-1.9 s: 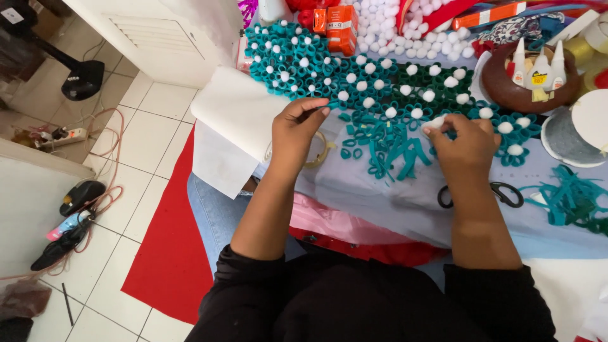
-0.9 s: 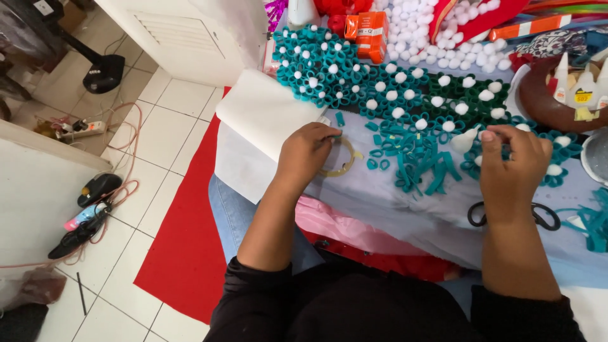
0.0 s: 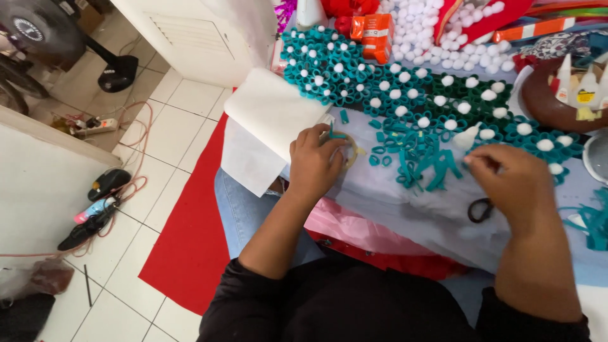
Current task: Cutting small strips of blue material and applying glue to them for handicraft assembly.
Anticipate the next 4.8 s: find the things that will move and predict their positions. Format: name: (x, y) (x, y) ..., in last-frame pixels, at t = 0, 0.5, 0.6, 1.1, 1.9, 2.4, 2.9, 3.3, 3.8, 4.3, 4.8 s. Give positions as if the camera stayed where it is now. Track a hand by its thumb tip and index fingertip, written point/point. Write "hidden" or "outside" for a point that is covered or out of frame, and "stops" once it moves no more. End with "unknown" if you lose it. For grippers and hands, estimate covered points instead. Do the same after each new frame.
black-handled scissors: (481, 209) (481, 209) (527, 204) (535, 207) (424, 223) (394, 232) (388, 236) (385, 234) (420, 229) (417, 243) (428, 188)
yellowish tape roll: (346, 152) (341, 145) (343, 143) (351, 138) (362, 173) (367, 203) (363, 206) (360, 204) (343, 182) (344, 144) (348, 148)
small piece of yellowish tape: hidden hidden hidden hidden hidden hidden hidden hidden (429, 184) (414, 203) (403, 148)
left hand: (339, 155)/(344, 142) (358, 159)/(363, 135) (356, 158)/(364, 136) (350, 151)/(359, 127) (363, 186)/(365, 134) (372, 217)/(380, 160) (373, 218)/(380, 164) (369, 214)/(376, 161) (349, 192)/(357, 143) (361, 163)/(375, 136) (393, 152)/(397, 134)
right hand: (472, 163)/(475, 156) (481, 216)/(522, 186) (480, 213)/(521, 183) (493, 221)/(542, 205) (434, 256)/(439, 214) (414, 251)/(415, 211) (411, 248)/(413, 211) (415, 241)/(408, 210) (429, 238)/(438, 210) (424, 253)/(424, 223) (440, 193)/(424, 165)

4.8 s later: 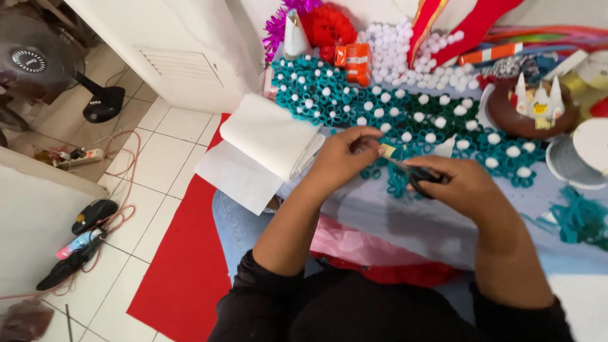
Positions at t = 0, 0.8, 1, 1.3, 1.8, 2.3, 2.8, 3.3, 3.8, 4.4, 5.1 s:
black-handled scissors: (415, 174) (436, 149) (433, 164) (429, 166) (447, 148) (432, 162) (393, 185) (395, 186) (395, 185) (399, 177) (409, 175)
small piece of yellowish tape: (387, 150) (384, 147) (412, 173) (411, 178) (412, 165) (390, 158) (381, 148) (385, 152) (386, 153) (391, 147) (402, 142)
left hand: (379, 153)/(380, 137) (379, 151)/(379, 149) (408, 175)/(406, 173) (407, 180)/(406, 180) (405, 168)/(406, 160) (385, 162)/(384, 154) (381, 152)/(375, 145) (387, 156)/(381, 147) (388, 158)/(382, 149) (390, 151)/(386, 143) (402, 143)/(398, 137)
right hand: (425, 189)/(407, 165) (423, 167)/(442, 132) (409, 174)/(436, 138) (411, 177)/(433, 143) (417, 164)/(447, 132) (412, 169)/(425, 143) (382, 197)/(387, 187) (383, 192)/(387, 184) (382, 192)/(388, 184) (385, 188)/(393, 176) (391, 181)/(400, 170)

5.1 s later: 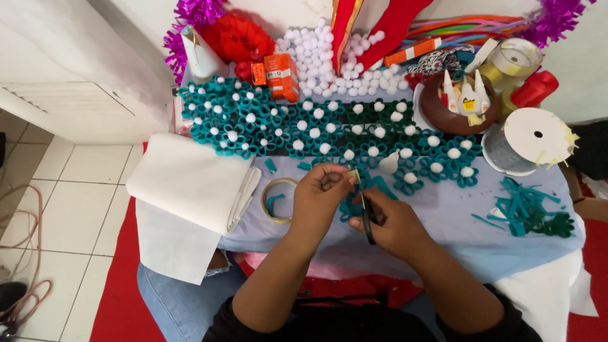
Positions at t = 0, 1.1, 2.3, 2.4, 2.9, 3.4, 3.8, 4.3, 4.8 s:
black-handled scissors: (366, 209) (364, 209) (361, 215) (360, 217) (360, 233) (374, 213) (372, 212) stops
small piece of yellowish tape: (352, 177) (350, 176) (336, 164) (335, 165) (337, 168) (349, 176) (354, 179) stops
left hand: (353, 179)/(347, 171) (350, 181)/(345, 173) (347, 179)/(333, 160) (345, 180)/(333, 161) (344, 182)/(334, 165) (348, 180)/(346, 169) (357, 186)/(352, 172) stops
right hand: (350, 219)/(356, 203) (348, 217)/(355, 205) (349, 230)/(353, 213) (348, 231)/(352, 214) (350, 234)/(350, 220) (361, 226)/(365, 206) (358, 221)/(362, 207) stops

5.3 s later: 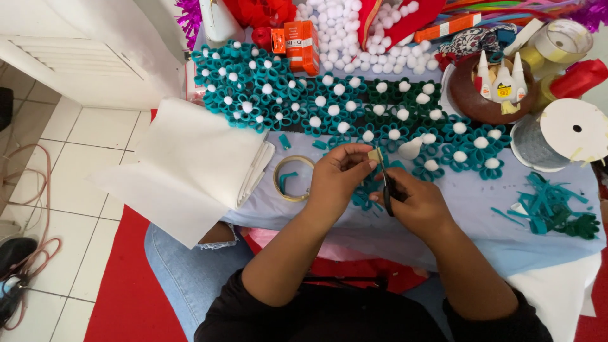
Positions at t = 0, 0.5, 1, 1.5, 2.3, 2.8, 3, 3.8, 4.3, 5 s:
black-handled scissors: (387, 184) (396, 185) (387, 194) (381, 199) (428, 176) (429, 181) (433, 177) (425, 178) (426, 179) (394, 197)
small piece of yellowish tape: (374, 155) (369, 156) (359, 164) (359, 144) (395, 174) (395, 177) (400, 178) (395, 179) (383, 178) (375, 160)
left hand: (377, 164)/(374, 149) (375, 162)/(375, 149) (361, 165)/(368, 159) (357, 154)/(364, 149) (389, 181)/(385, 146) (383, 176)/(378, 145) (382, 177)/(377, 143) (386, 184)/(388, 145) (377, 179)/(381, 143) (370, 164)/(353, 131)
right hand: (371, 196)/(376, 180) (381, 196)/(389, 172) (377, 207)/(381, 181) (374, 209)/(378, 185) (396, 178)/(416, 165) (396, 177)/(416, 170) (400, 176)/(422, 169) (395, 177)/(415, 168) (394, 176)/(412, 169) (378, 205)/(386, 194)

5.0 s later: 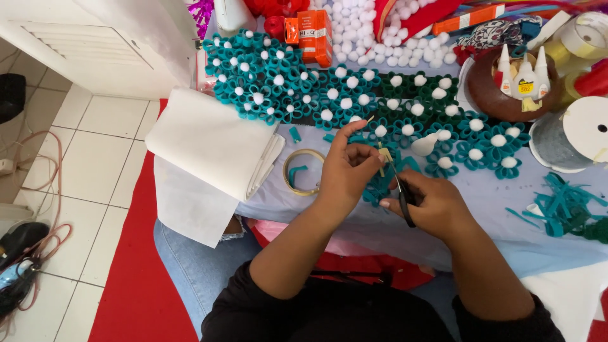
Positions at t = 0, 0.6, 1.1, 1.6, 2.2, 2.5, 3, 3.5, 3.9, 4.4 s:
black-handled scissors: (403, 193) (401, 188) (401, 188) (400, 186) (416, 176) (413, 190) (412, 208) (416, 213) stops
small piece of yellowish tape: (385, 155) (387, 157) (387, 156) (386, 155) (378, 167) hidden hidden hidden hidden hidden
left hand: (380, 159)/(364, 125) (381, 159)/(367, 126) (380, 160)/(367, 126) (379, 159)/(366, 125) (371, 154)/(379, 138) (370, 153)/(380, 160) (373, 168)/(379, 179) (375, 177)/(378, 189) (378, 178)/(378, 189) (377, 176)/(381, 185)
right hand: (386, 201)/(394, 190) (387, 196)/(392, 187) (386, 194)/(391, 186) (386, 192)/(389, 186) (401, 183)/(403, 164) (398, 201)/(401, 176) (402, 222)/(395, 199) (408, 231)/(396, 214) stops

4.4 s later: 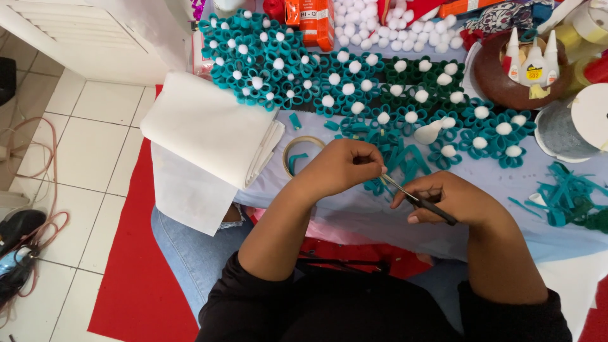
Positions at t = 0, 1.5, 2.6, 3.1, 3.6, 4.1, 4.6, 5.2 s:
black-handled scissors: (418, 200) (407, 186) (405, 184) (405, 184) (415, 172) (412, 184) stops
left hand: (379, 166)/(382, 174) (388, 153)/(375, 109) (386, 152)/(374, 111) (386, 152)/(373, 110) (384, 150)/(371, 109) (375, 141)/(368, 105) (380, 145)/(391, 142) (388, 152)/(392, 149)
right hand: (412, 220)/(401, 205) (388, 193)/(392, 180) (386, 188)/(392, 181) (386, 187)/(390, 181) (395, 180)/(399, 164) (398, 198)/(396, 179) stops

